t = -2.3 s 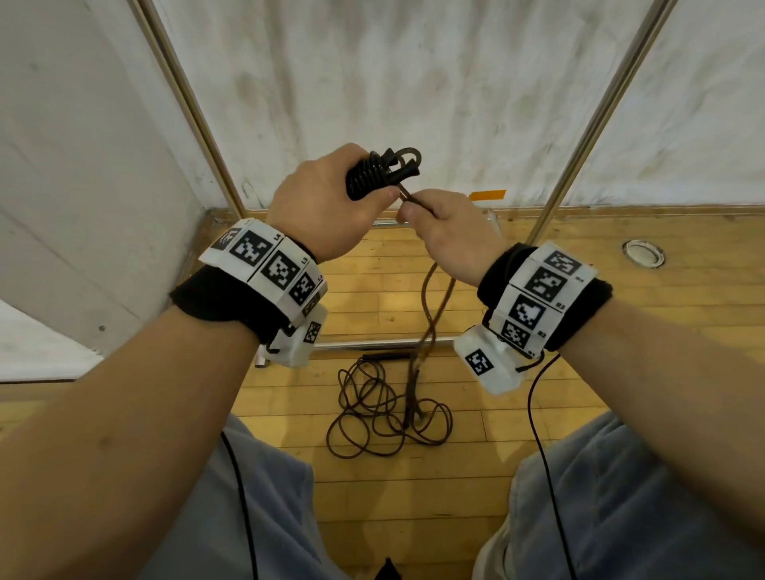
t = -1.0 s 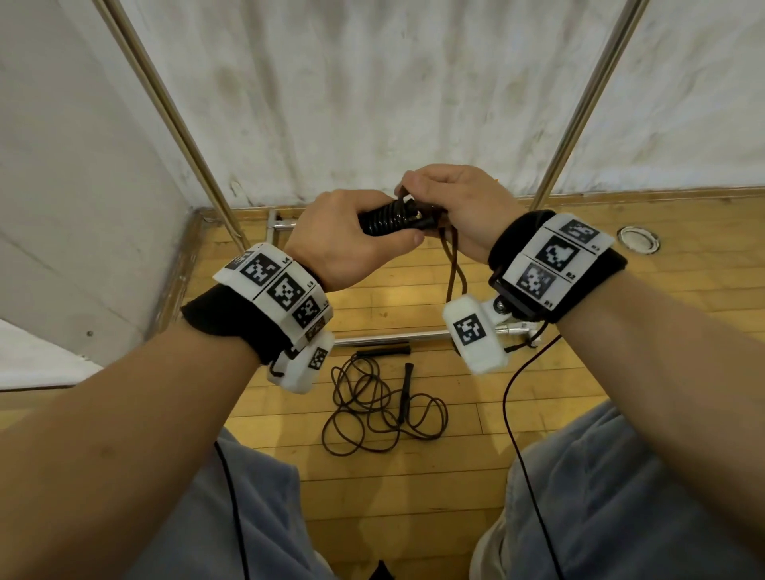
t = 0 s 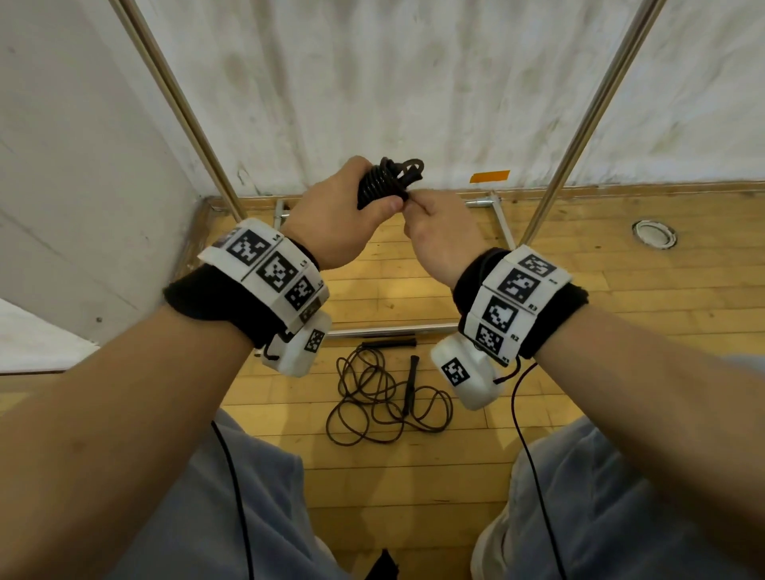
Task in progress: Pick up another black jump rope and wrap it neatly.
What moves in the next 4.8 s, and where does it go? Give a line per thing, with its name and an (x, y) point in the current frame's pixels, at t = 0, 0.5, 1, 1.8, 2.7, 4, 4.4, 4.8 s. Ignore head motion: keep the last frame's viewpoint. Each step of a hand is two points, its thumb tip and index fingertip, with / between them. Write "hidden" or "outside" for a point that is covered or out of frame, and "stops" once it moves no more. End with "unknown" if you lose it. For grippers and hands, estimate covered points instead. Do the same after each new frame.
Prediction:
black jump rope: (381, 182) (358, 173) (377, 228) (407, 199) (366, 175) (377, 184) (366, 188) (364, 182)
left hand: (396, 193)/(376, 183) (366, 185)/(344, 162) (381, 235)/(379, 228) (435, 211)/(426, 214) (388, 179)/(344, 184) (386, 196)/(377, 188) (398, 210)/(369, 180) (392, 211)/(369, 184)
right hand: (407, 197)/(393, 216) (383, 226)/(388, 249) (391, 216)/(403, 236) (415, 146)/(417, 178) (378, 219)/(367, 240) (403, 203)/(399, 222) (406, 200)/(406, 222) (404, 191)/(397, 213)

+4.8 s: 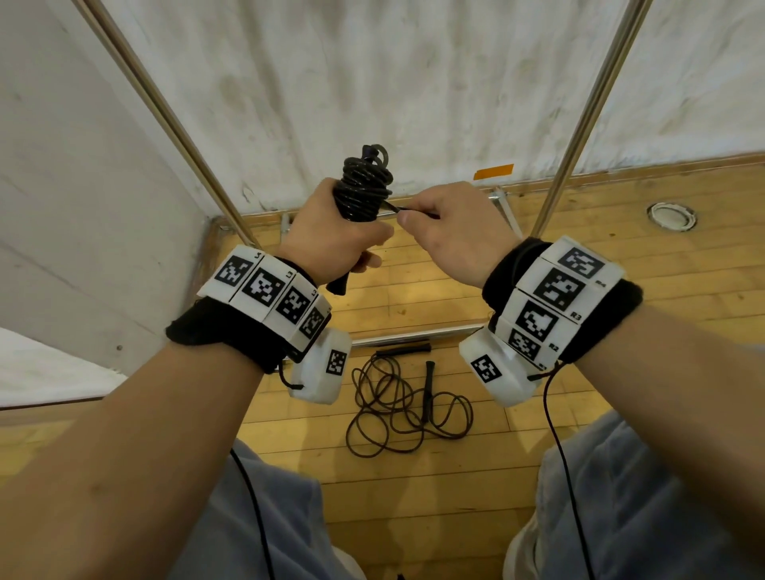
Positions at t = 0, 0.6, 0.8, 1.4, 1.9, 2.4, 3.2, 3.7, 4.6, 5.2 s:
black jump rope: (361, 197) (375, 177) (371, 174) (388, 175) (371, 171) (366, 176) (370, 181) (363, 174) (379, 178) (374, 175)
left hand: (392, 224)/(367, 198) (396, 186)/(377, 181) (387, 193)/(380, 179) (399, 186)/(388, 153) (403, 172)/(369, 161) (410, 193)/(375, 169) (412, 206)/(372, 163) (393, 192)/(377, 172) (410, 191)/(385, 151) (396, 188)/(395, 160)
right hand: (401, 204)/(397, 226) (419, 191)/(401, 206) (414, 186)/(403, 206) (422, 182)/(409, 208) (415, 184)/(390, 193) (408, 186)/(391, 196) (393, 179)/(396, 189) (394, 179)/(389, 163) (401, 176)/(408, 184) (395, 188)/(397, 174)

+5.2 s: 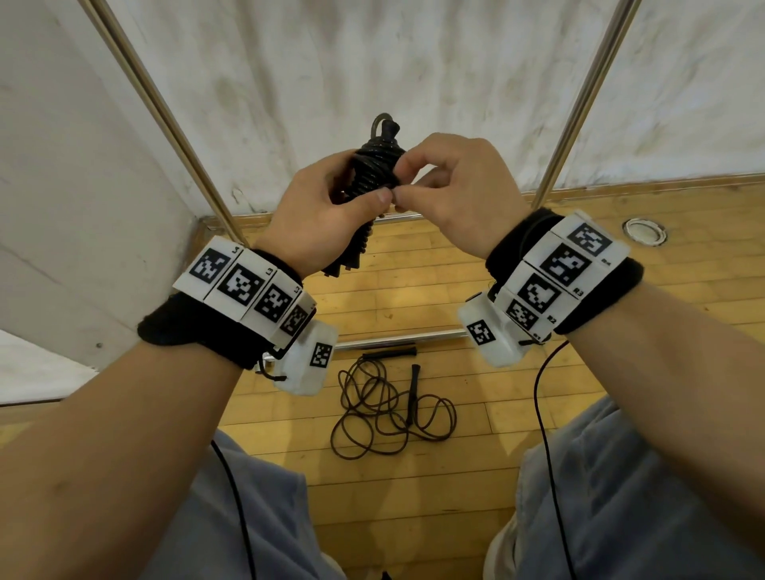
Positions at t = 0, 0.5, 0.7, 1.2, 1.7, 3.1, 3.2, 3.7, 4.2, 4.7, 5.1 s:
black jump rope: (371, 177) (368, 184) (371, 183) (382, 183) (369, 188) (361, 176) (360, 173) (364, 185) (342, 182) (337, 200) (363, 244)
left hand: (391, 189)/(390, 164) (393, 207)/(390, 181) (388, 202)/(396, 176) (391, 196)/(400, 185) (370, 135)/(375, 165) (399, 169)/(357, 155) (389, 162)/(355, 154) (389, 180)/(364, 169) (373, 182)/(371, 181) (371, 197)/(370, 192) (375, 206)/(380, 189)
right hand: (390, 190)/(392, 176) (378, 190)/(386, 202) (392, 181)/(395, 195) (398, 197)/(401, 189) (377, 198)/(390, 191) (398, 185)/(382, 205) (395, 177)/(383, 200) (403, 180)/(389, 199) (403, 176)/(387, 203) (409, 173)/(399, 199) (390, 166)/(391, 163)

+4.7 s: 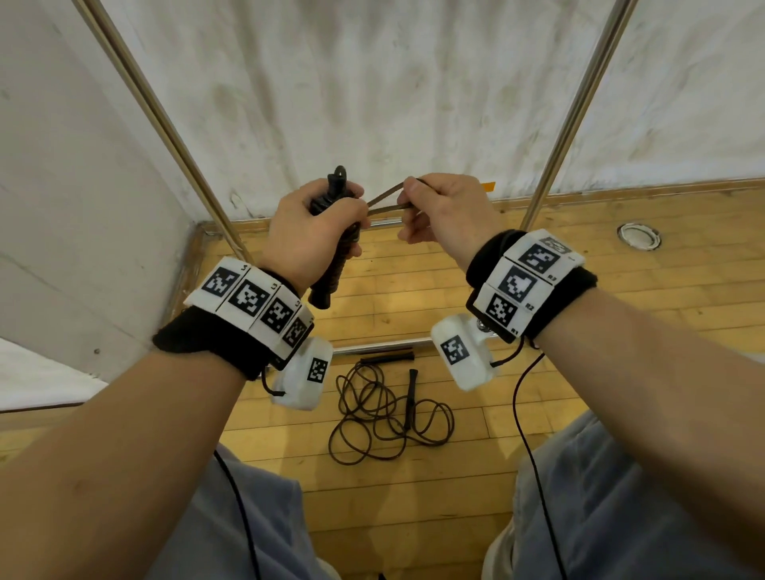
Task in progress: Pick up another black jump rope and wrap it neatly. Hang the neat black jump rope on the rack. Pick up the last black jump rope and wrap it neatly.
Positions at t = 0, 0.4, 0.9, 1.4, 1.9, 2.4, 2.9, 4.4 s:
black jump rope: (335, 209) (360, 252) (365, 143) outside hidden outside hidden hidden
black jump rope: (386, 408) (386, 408) (386, 408) hidden hidden hidden hidden (396, 428)
left hand: (368, 206)/(367, 201) (372, 215)/(377, 198) (367, 43)/(375, 50) unknown
right hand: (406, 182)/(396, 207) (387, 176)/(388, 173) (385, 28)/(378, 14) unknown

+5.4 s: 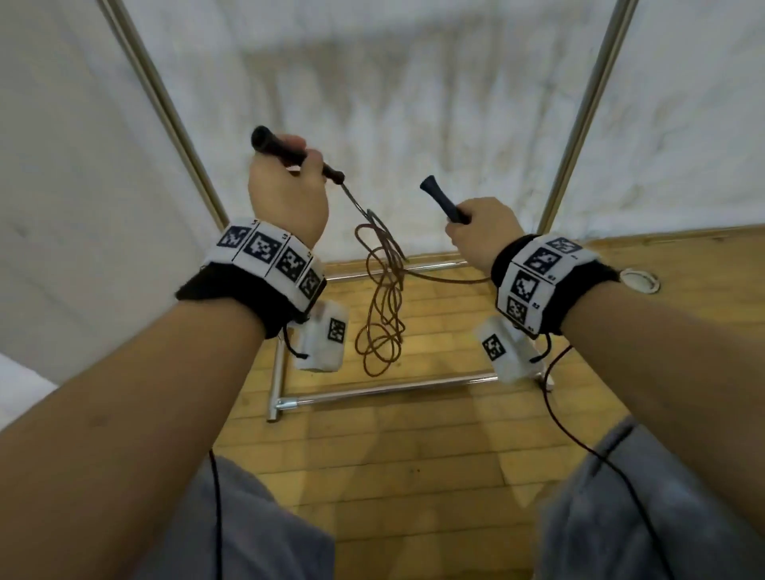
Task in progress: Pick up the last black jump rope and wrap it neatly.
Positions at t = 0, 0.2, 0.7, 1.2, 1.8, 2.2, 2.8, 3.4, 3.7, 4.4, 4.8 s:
black jump rope: (384, 273) (371, 294) (399, 305) (438, 320) (423, 341) (435, 284) (361, 254) (364, 264) (365, 262) (419, 310) (416, 304)
left hand: (309, 150)/(304, 144) (301, 198)/(313, 188) (368, 217)/(366, 214) (387, 235)/(386, 236) (404, 320)/(392, 322) (354, 217)/(356, 237) (266, 200)/(282, 212) (372, 225)/(360, 229) (379, 232)/(360, 234) (301, 234)/(296, 237) (275, 269)/(263, 275)
right hand: (449, 219)/(450, 226) (462, 219)/(459, 223) (392, 269)/(415, 256) (407, 259)/(422, 263) (405, 295)/(418, 294) (406, 260)/(418, 267) (462, 271)/(479, 291) (375, 279)/(379, 253) (371, 287)/(363, 274) (462, 232)/(468, 259) (478, 215)/(495, 238)

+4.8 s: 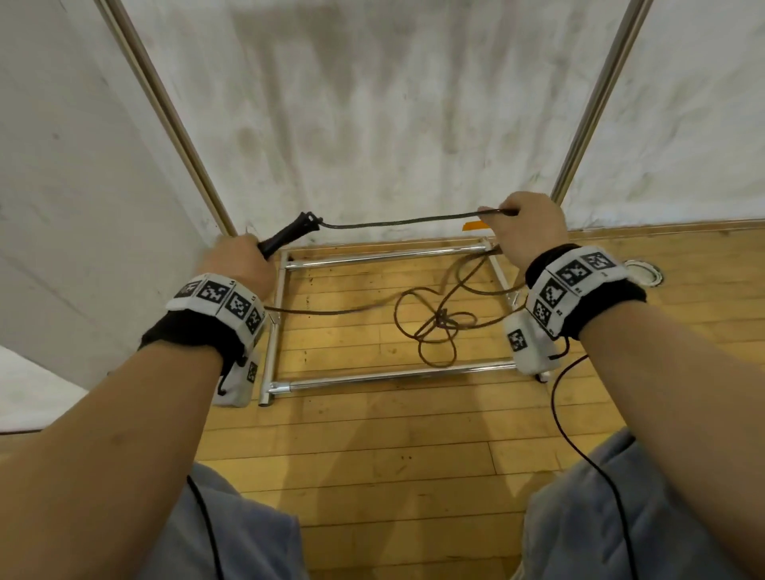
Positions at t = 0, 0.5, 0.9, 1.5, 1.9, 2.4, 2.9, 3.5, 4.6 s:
black jump rope: (412, 293) (440, 325) (405, 295) (435, 293) (393, 295) (373, 304) (442, 282) (425, 283) (364, 274)
left hand: (266, 252)/(253, 258) (315, 274)/(300, 280) (296, 208)/(293, 220) (361, 241)/(360, 250) (344, 203)/(347, 223) (370, 238)/(354, 234) (363, 243)/(363, 223) (382, 246)/(380, 232) (338, 192)/(344, 192)
right hand: (481, 200)/(498, 226) (471, 186)/(473, 228) (469, 188)/(467, 214) (471, 127)/(452, 172) (483, 304)/(467, 280) (385, 212)/(386, 243) (432, 172)/(438, 214) (439, 170)/(443, 200) (356, 291)/(365, 319)

